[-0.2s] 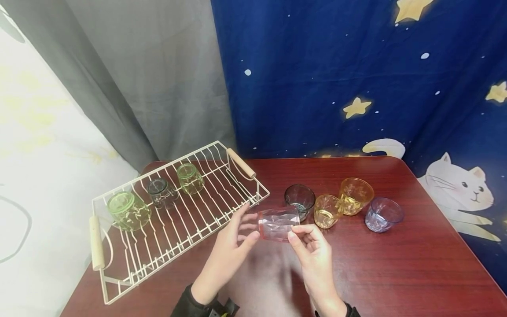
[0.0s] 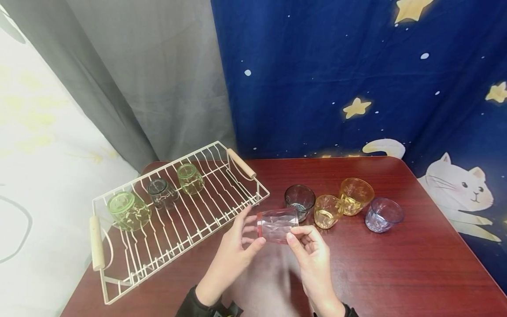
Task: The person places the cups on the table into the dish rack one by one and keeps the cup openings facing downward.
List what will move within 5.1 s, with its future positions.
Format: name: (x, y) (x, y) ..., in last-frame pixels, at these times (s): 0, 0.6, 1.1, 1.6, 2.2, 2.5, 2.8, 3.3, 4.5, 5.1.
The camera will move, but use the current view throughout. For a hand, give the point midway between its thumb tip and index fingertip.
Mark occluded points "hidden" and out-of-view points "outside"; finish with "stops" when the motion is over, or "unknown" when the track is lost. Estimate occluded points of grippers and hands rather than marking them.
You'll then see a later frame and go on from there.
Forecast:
pink glass cup: (277, 225) (274, 228) (272, 228) (269, 228) (263, 222) (260, 218) (256, 208) (243, 189) (219, 168) (217, 164)
left hand: (263, 220) (267, 223) (265, 221) (262, 217) (258, 206) (258, 202) (255, 193) (246, 177) (224, 159) (221, 155)
right hand: (293, 234) (289, 236) (287, 237) (284, 241) (278, 242) (275, 242) (280, 238) (307, 224) (367, 203) (375, 209)

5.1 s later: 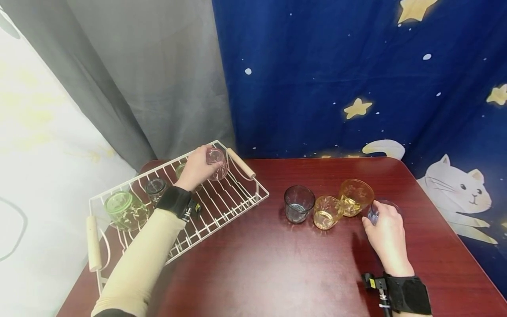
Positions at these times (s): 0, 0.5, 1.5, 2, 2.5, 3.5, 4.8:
blue glass cup: (383, 211) (383, 211) (380, 213) (385, 215) (383, 210) (353, 207) (303, 224)
left hand: (220, 154) (219, 156) (218, 154) (216, 151) (214, 146) (242, 183) (269, 224)
right hand: (375, 210) (379, 213) (378, 215) (384, 212) (385, 204) (367, 206) (318, 231)

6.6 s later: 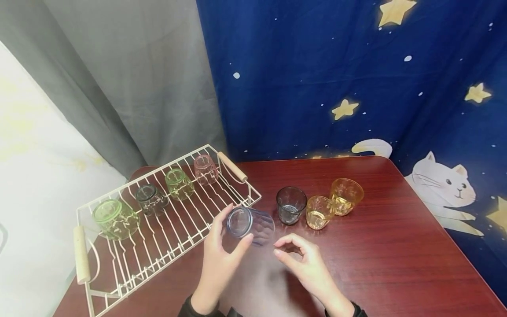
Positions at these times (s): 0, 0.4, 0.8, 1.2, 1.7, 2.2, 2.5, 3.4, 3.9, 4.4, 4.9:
blue glass cup: (250, 225) (221, 219) (184, 219) (154, 227) (128, 246) (122, 256) (125, 259) (123, 264) (119, 267) stops
large amber glass cup: (345, 196) (345, 196) (345, 196) (345, 196) (345, 196) (346, 192) (345, 193) (347, 194) (352, 194) (357, 188) (341, 192)
left hand: (245, 219) (219, 212) (181, 212) (151, 222) (122, 241) (117, 251) (120, 254) (117, 257) (117, 246) (125, 233) (143, 222)
right hand: (280, 249) (292, 231) (314, 210) (339, 198) (344, 195) (343, 196) (342, 198) (343, 197) (348, 192) (361, 183) (352, 194)

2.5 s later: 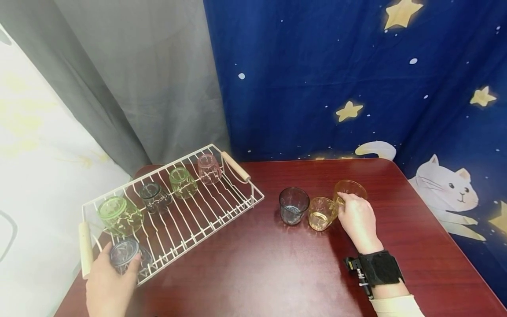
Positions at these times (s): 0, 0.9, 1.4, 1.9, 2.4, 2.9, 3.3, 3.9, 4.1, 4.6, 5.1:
blue glass cup: (130, 256) (128, 262) (122, 264) stops
large amber glass cup: (349, 195) (350, 196) (355, 195) (359, 190) (345, 193) (315, 203) (292, 215) (277, 226) (271, 229) (267, 229) (266, 228)
left hand: (124, 250) (121, 253) (122, 242) (130, 231) (147, 220) (184, 219) (218, 220) (249, 223) (256, 225) (257, 226) (253, 220)
right hand: (345, 199) (345, 198) (351, 194) (364, 185) (355, 196) (332, 210) (314, 225) (298, 237) (293, 242) (288, 244) (282, 244)

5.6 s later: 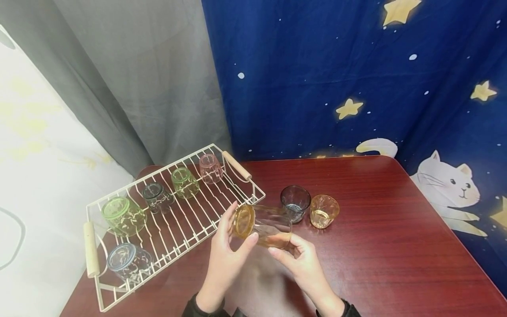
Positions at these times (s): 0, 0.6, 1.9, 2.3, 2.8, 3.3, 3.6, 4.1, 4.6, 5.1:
large amber glass cup: (261, 225) (235, 215) (161, 223) (162, 229) (167, 232) stops
small amber glass cup: (324, 211) (324, 211) (324, 211) (324, 211) (323, 205) (321, 205) (321, 204) (330, 201) (332, 198) (309, 206)
left hand: (249, 217) (223, 207) (158, 217) (160, 222) (162, 224) (164, 225) (163, 224) (163, 222) (164, 211) (190, 209)
right hand: (275, 245) (278, 235) (315, 209) (318, 211) (318, 212) (317, 211) (318, 211) (326, 205) (330, 203) (313, 211)

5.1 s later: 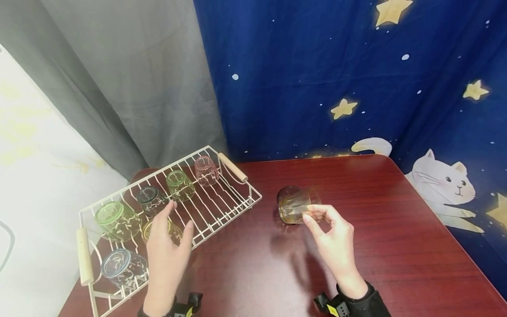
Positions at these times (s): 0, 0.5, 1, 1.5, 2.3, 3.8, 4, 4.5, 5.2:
small amber glass cup: (299, 207) (282, 217) (274, 223) (267, 226) (264, 228) (201, 207) (197, 208) (197, 213) (201, 217)
left hand: (185, 212) (219, 216) (249, 224) (257, 224) (254, 222) (201, 201) (197, 203) (199, 205) (201, 209)
right hand: (310, 212) (299, 226) (292, 235) (285, 237) (280, 240) (286, 209) stops

